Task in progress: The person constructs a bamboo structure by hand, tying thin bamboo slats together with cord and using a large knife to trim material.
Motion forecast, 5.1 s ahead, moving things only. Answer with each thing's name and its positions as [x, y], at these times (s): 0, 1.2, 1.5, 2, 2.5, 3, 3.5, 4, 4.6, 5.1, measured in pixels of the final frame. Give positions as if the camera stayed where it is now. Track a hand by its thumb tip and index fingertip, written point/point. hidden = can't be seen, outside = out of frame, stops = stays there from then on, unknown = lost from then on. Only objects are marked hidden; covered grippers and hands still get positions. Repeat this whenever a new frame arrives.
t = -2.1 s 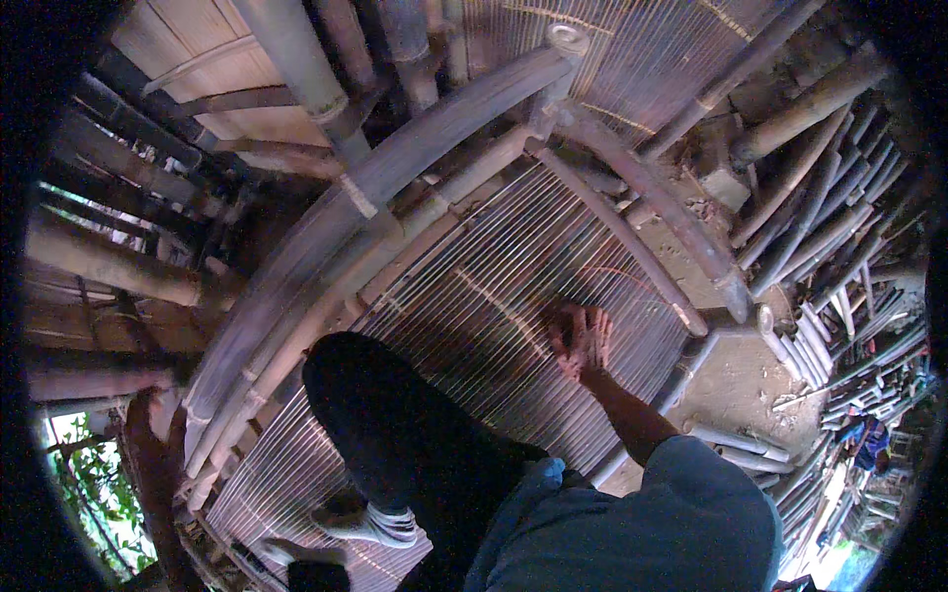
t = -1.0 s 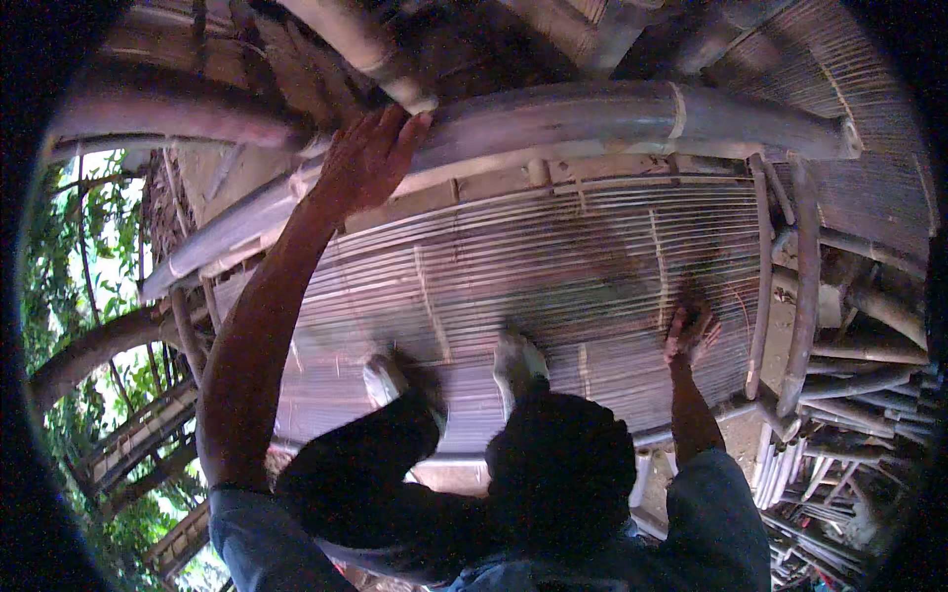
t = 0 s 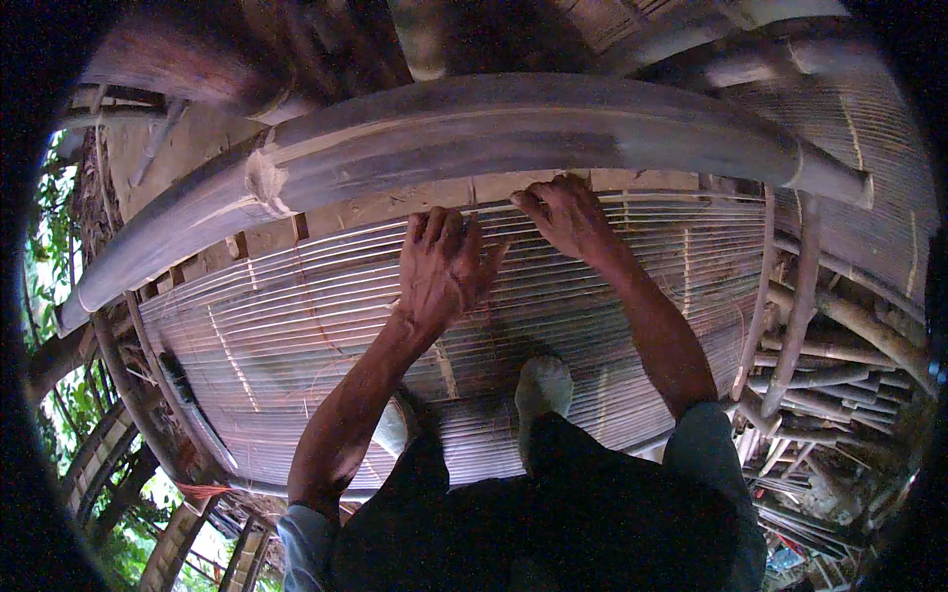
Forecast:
thin reddish tying cord: [501, 244] [405, 374] [390, 330] [442, 237] [388, 325] [381, 312] [440, 236] [487, 220] [534, 192] [519, 251]
left hand: [502, 247]/[478, 226] [344, 375]/[350, 376] [240, 368]/[253, 376] [290, 247]/[287, 254] [218, 371]/[229, 368] [229, 399]/[234, 393] [256, 257]/[261, 250] [460, 193]/[454, 185] [482, 213]/[483, 173] [456, 300]/[468, 296]
right hand: [519, 201]/[532, 194] [460, 386]/[460, 373] [489, 279]/[490, 255] [521, 184]/[527, 173] [518, 220]/[523, 205] [496, 228]/[497, 216] [505, 185]/[508, 179] [481, 200]/[487, 189] [632, 199]/[625, 189] [649, 261]/[627, 240]

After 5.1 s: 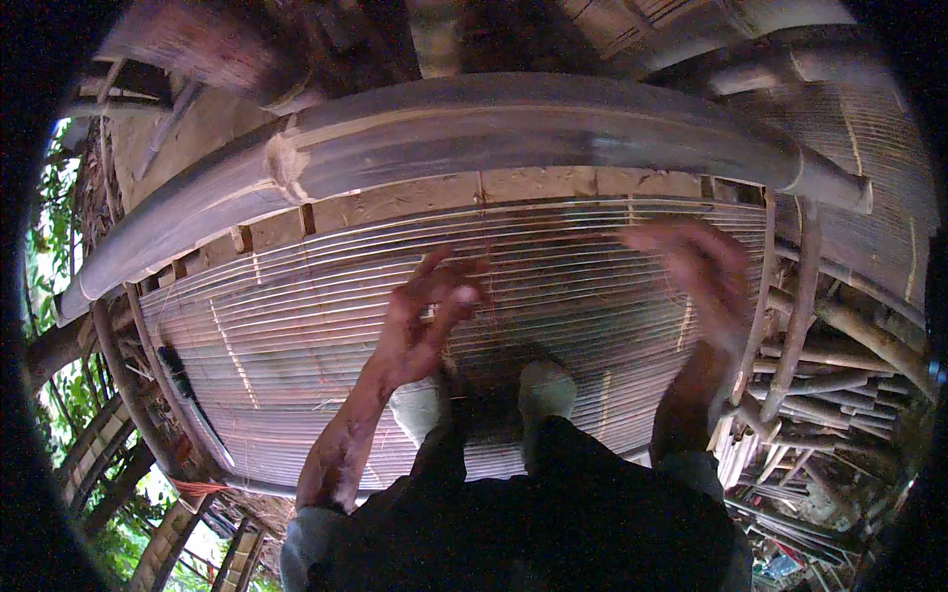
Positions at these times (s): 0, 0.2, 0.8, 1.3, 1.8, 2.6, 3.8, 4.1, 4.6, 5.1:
thin reddish tying cord: [541, 244] [480, 239] [437, 250] [475, 224] [468, 221] [492, 262] [461, 272] hidden hidden hidden
thin reddish tying cord: hidden hidden hidden hidden hidden hidden hidden hidden [699, 293] [664, 297]
left hand: [468, 297]/[479, 294] [392, 302]/[426, 312] [187, 441]/[198, 423] [456, 247]/[431, 222] [441, 243]/[438, 244] [503, 317]/[496, 315] [372, 363]/[394, 389] [317, 350]/[312, 340] [463, 297]/[471, 305] [538, 322]/[544, 310]
right hand: [662, 261]/[640, 241] [560, 196]/[556, 187] [502, 202]/[520, 202] [503, 204]/[512, 197] [498, 200]/[496, 191] [477, 202]/[480, 191] [520, 209]/[531, 205] [617, 217]/[645, 197] [663, 271]/[667, 272] [656, 303]/[669, 293]

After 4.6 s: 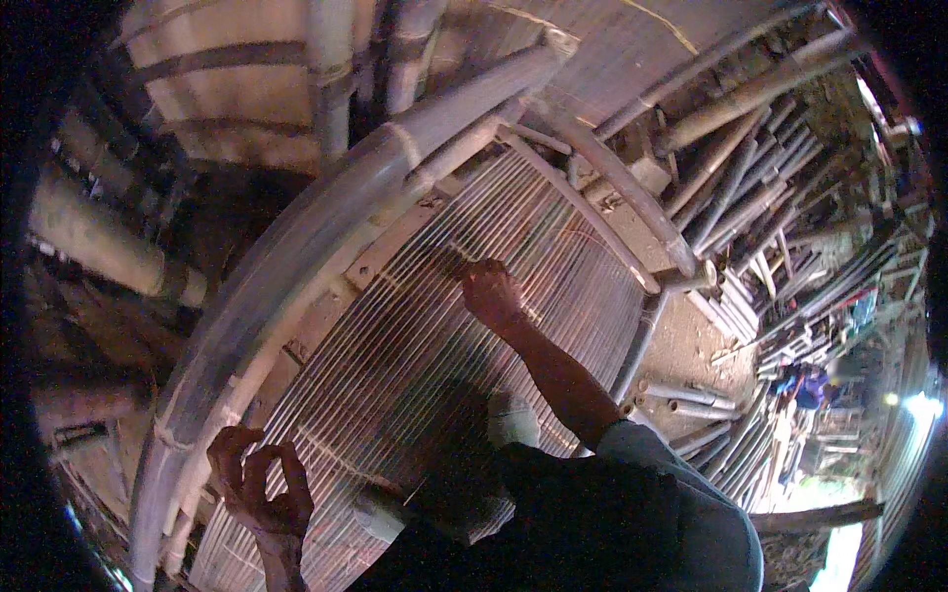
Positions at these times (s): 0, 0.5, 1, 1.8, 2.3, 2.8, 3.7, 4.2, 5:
thin reddish tying cord: [511, 266] [482, 301] [460, 342] [473, 314] [460, 289] [447, 235] [424, 205] [434, 201] [527, 253]
left hand: [277, 451]/[274, 454] [343, 428]/[334, 419] [469, 309]/[453, 309] [500, 358]/[495, 354] [459, 314]/[454, 318] [389, 276]/[396, 283] [408, 233]/[400, 232] [421, 220]/[418, 220] [433, 215]/[426, 220]
right hand: [468, 285]/[473, 281] [484, 311]/[485, 295] [460, 382]/[461, 376] [454, 275]/[463, 258] [471, 285]/[476, 277] [468, 251]/[472, 217] [446, 203]/[445, 202] [444, 197]/[450, 195] [662, 298]/[665, 302]

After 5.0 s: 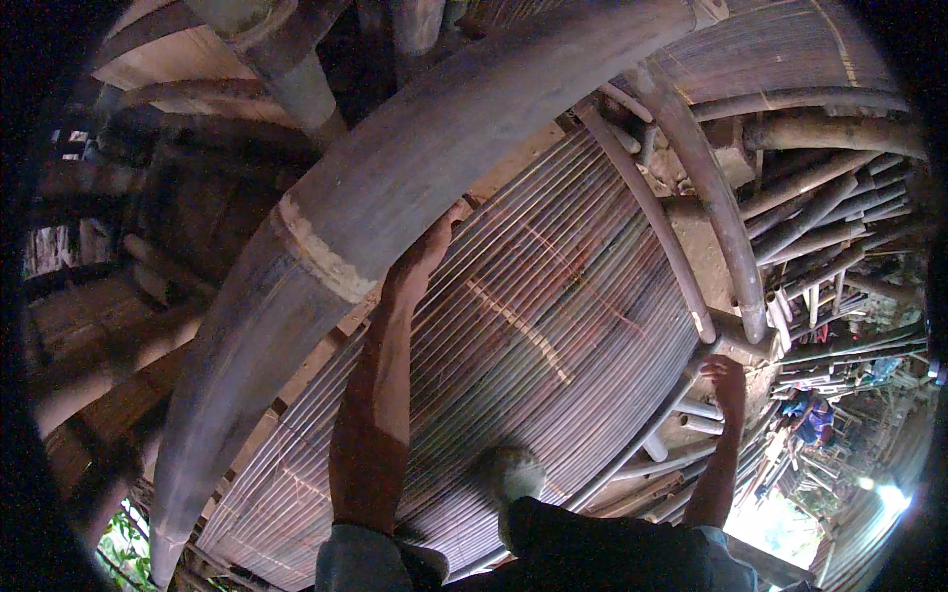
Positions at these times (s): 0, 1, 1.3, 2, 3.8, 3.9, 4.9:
long thin bamboo slat: hidden hidden hidden hidden outside outside [285, 519]
thin reddish tying cord: [570, 266] [499, 209] [508, 222] hidden hidden hidden hidden
left hand: [446, 206]/[438, 205] [465, 227]/[457, 228] [460, 222]/[447, 233] [458, 266]/[443, 244] outside/[289, 591] [297, 590]/[298, 581] [281, 525]/[278, 505]
right hand: [713, 351]/[714, 355] [574, 170]/[567, 202] [564, 218]/[583, 251] [481, 405]/[477, 395] [216, 286]/[215, 240] [216, 287]/[215, 241] [479, 328]/[472, 301]

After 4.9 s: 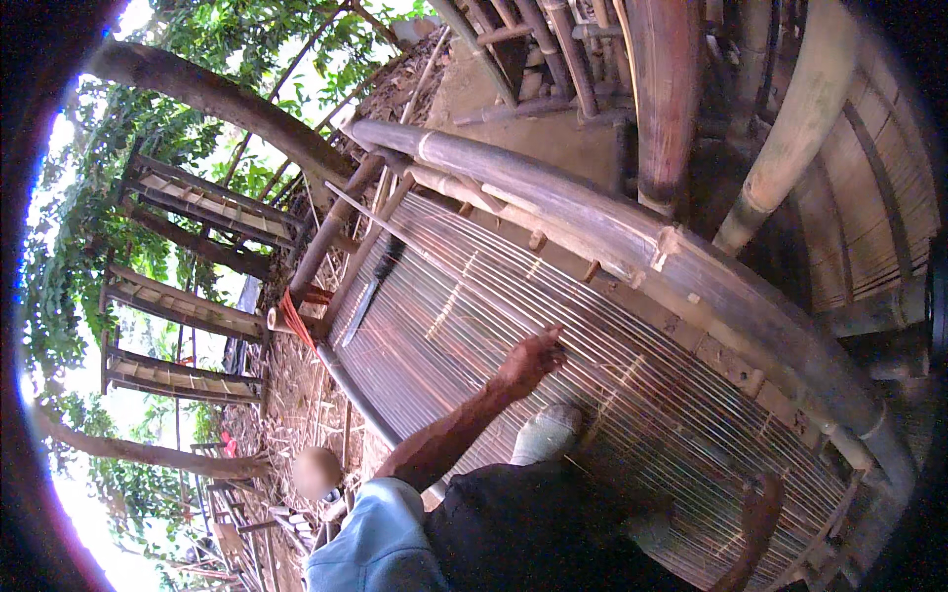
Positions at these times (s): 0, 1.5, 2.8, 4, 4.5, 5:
large knife with black handle: [370, 292] [370, 292] [370, 292] [353, 307] [503, 373] [442, 376]
long thin bamboo slat: [545, 337] [672, 370] [547, 332] [449, 259] [405, 232] [405, 232]
left hand: [550, 336]/[565, 333] [476, 268]/[472, 247] [459, 283]/[479, 290] [382, 304]/[366, 285] [509, 362]/[513, 330] [509, 414]/[534, 380]
right hand: [750, 487]/[764, 476] [777, 448]/[785, 439] [679, 449]/[691, 429] [644, 374]/[646, 361] [498, 314]/[482, 359] [515, 362]/[503, 375]

